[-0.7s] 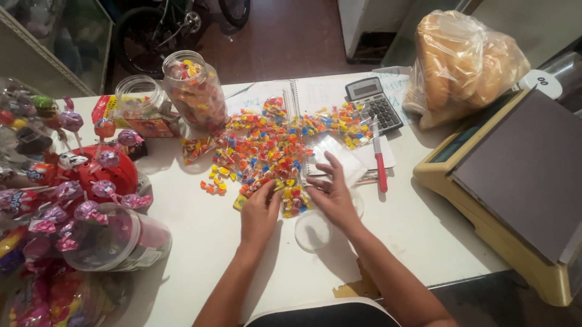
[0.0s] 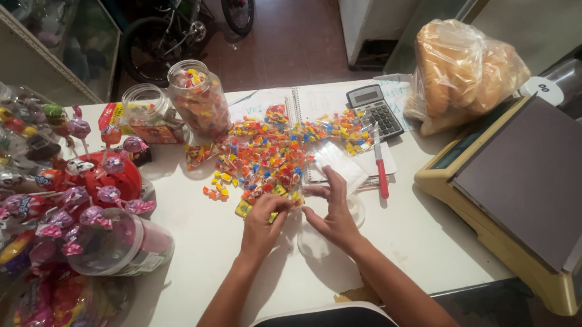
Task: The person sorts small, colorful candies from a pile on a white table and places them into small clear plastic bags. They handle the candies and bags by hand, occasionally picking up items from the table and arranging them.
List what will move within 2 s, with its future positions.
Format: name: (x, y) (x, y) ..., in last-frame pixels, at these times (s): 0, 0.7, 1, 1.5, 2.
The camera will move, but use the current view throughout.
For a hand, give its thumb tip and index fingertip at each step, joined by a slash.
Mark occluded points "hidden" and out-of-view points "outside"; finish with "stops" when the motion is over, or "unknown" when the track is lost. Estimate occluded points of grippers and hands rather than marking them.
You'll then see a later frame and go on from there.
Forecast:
small yellow wrapped candy: (296, 198) (299, 200) (299, 199) (295, 201) (292, 166)
left hand: (289, 210)/(292, 203) (291, 210)/(296, 209) (289, 208)/(293, 207) (290, 205)/(291, 198) (292, 161)/(288, 154)
right hand: (305, 208)/(328, 165) (303, 203)/(321, 162) (305, 203)/(326, 157) (303, 200)/(322, 150) (297, 161)/(334, 105)

